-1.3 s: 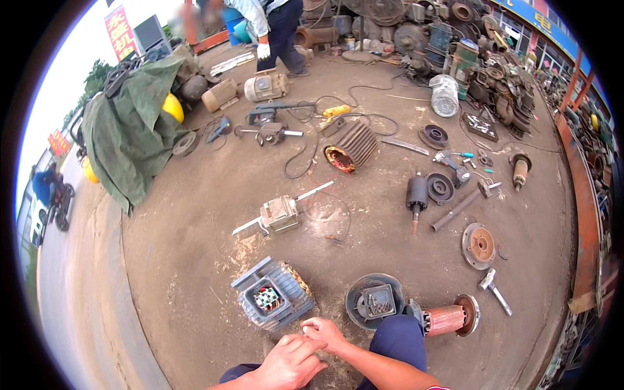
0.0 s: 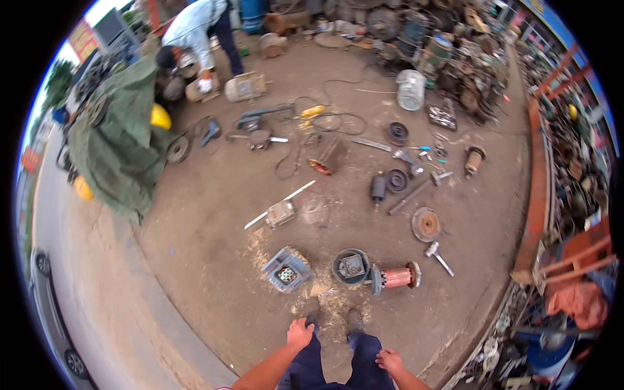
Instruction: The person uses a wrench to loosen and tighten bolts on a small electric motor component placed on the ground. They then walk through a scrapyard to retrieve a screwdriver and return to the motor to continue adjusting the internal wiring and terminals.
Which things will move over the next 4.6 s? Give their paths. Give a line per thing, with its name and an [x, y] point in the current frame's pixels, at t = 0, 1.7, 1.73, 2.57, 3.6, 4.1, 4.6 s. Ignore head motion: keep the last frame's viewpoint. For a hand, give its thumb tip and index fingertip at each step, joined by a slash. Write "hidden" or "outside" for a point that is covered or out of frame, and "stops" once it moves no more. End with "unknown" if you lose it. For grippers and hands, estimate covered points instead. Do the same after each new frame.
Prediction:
left hand: [312, 326]/[305, 320] [473, 231]/[466, 233] [477, 223]/[471, 225] [495, 174]/[495, 179] [510, 108]/[510, 111] [519, 72]/[516, 72] [507, 85]/[508, 86]
right hand: [382, 351]/[380, 351] [506, 323]/[504, 324] [508, 319]/[506, 320] [546, 214]/[545, 215] unknown

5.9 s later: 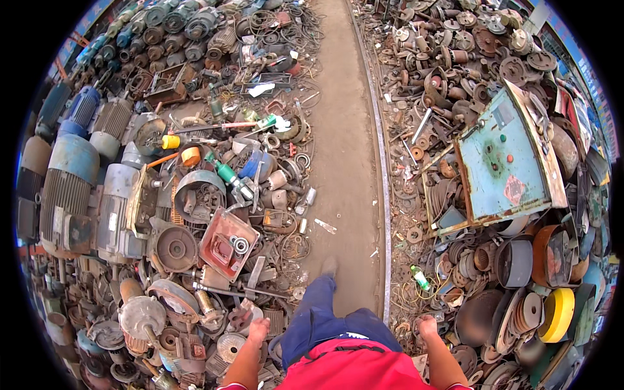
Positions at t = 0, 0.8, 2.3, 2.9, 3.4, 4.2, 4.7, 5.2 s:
green-handled wire brush: hidden hidden [317, 39] [317, 39] [317, 39] [317, 40] [326, 36] outside
left hand: [269, 318]/[271, 324] [303, 233]/[288, 233] [327, 113]/[315, 120] [373, 11]/[370, 15] [314, 20]/[312, 25] [383, 44]/[384, 42] [395, 38]/[396, 37] [399, 48]/[400, 49]
right hand: [418, 319]/[419, 318] [441, 155]/[441, 157] [385, 54]/[385, 56] outside [319, 2]/[316, 3] [323, 38]/[323, 40] [336, 32]/[335, 34] outside/[315, 1]

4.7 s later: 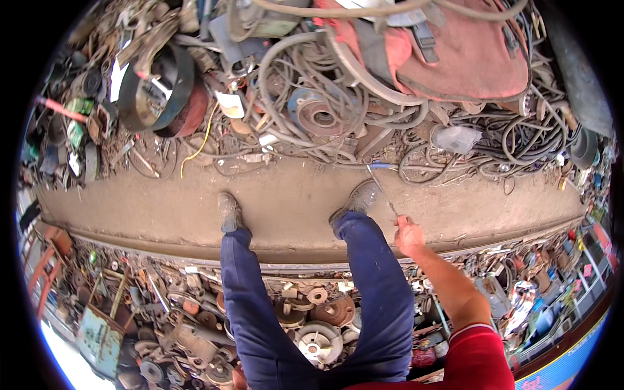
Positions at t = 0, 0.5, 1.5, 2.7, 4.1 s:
green-handled wire brush: [388, 201] hidden [51, 316] [37, 213] hidden
left hand: [233, 353]/[240, 355] [245, 336]/[248, 334] [59, 321]/[60, 319] [93, 268]/[95, 267] [34, 222]/[37, 222]
right hand: [403, 233]/[402, 226] outside unknown

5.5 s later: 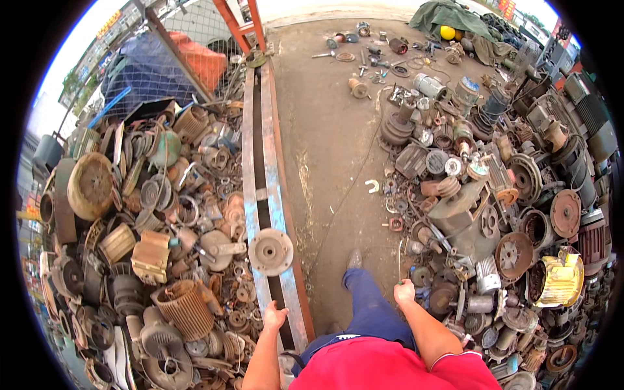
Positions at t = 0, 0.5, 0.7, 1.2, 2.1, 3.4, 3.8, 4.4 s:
green-handled wire brush: [400, 266] [384, 170] [398, 167] [373, 114] [358, 70] [342, 22] [349, 19] [360, 26]
left hand: [286, 309]/[275, 302] [283, 246]/[283, 251] [278, 200]/[274, 205] [268, 100]/[266, 103] [275, 32]/[273, 33] [318, 7]/[318, 8] [346, 13]/[348, 14] [363, 25]/[367, 25]
right hand: [398, 285]/[402, 282] [389, 188]/[393, 187] [397, 182]/[401, 180] [376, 119]/[377, 123] [352, 72]/[352, 72] [336, 20]/[335, 22] [343, 16]/[343, 18] [353, 24]/[357, 25]

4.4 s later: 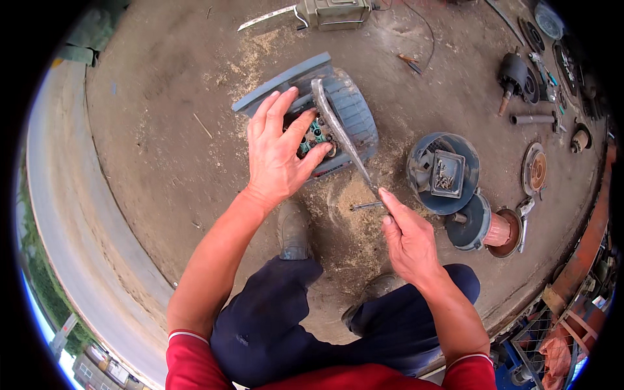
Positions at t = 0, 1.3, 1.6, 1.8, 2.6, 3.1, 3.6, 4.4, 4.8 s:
green-handled wire brush: [359, 164] [355, 159] [357, 146] [369, 173] [354, 166] [338, 193] [334, 162] [359, 180] [344, 149]
left hand: [320, 147]/[310, 112] [311, 148]/[301, 111] [310, 147]/[301, 111] [310, 146]/[300, 111] [308, 145]/[301, 117] [306, 145]/[303, 121] stops
right hand: [386, 222]/[381, 193] [387, 216]/[380, 186] [390, 208]/[384, 178] [396, 225]/[390, 200] [354, 233]/[362, 203] [342, 249]/[350, 221] [341, 230]/[350, 201] [364, 234]/[371, 205] [370, 207]/[367, 176]

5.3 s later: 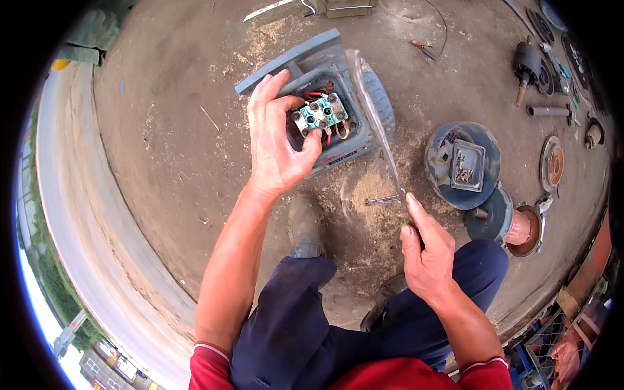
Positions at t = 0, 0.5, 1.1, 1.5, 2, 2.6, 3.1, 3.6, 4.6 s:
green-handled wire brush: [391, 164] [354, 160] [345, 141] [357, 160] [360, 143] [363, 160] [355, 184] [341, 171] [360, 193]
left hand: [311, 129]/[299, 103] [314, 135]/[296, 108] [322, 132]/[308, 109] [320, 134]/[303, 109] [326, 137]/[298, 104] [326, 142]/[300, 105] [324, 142]/[298, 105] [316, 141]/[296, 109] [318, 141]/[301, 114]
right hand: [402, 222]/[403, 189] [377, 221]/[373, 188] [375, 210]/[374, 174] [382, 223]/[378, 189] [380, 210]/[378, 173] [374, 224]/[377, 190] [366, 241]/[371, 210] [363, 238]/[355, 201] [376, 258]/[373, 224]

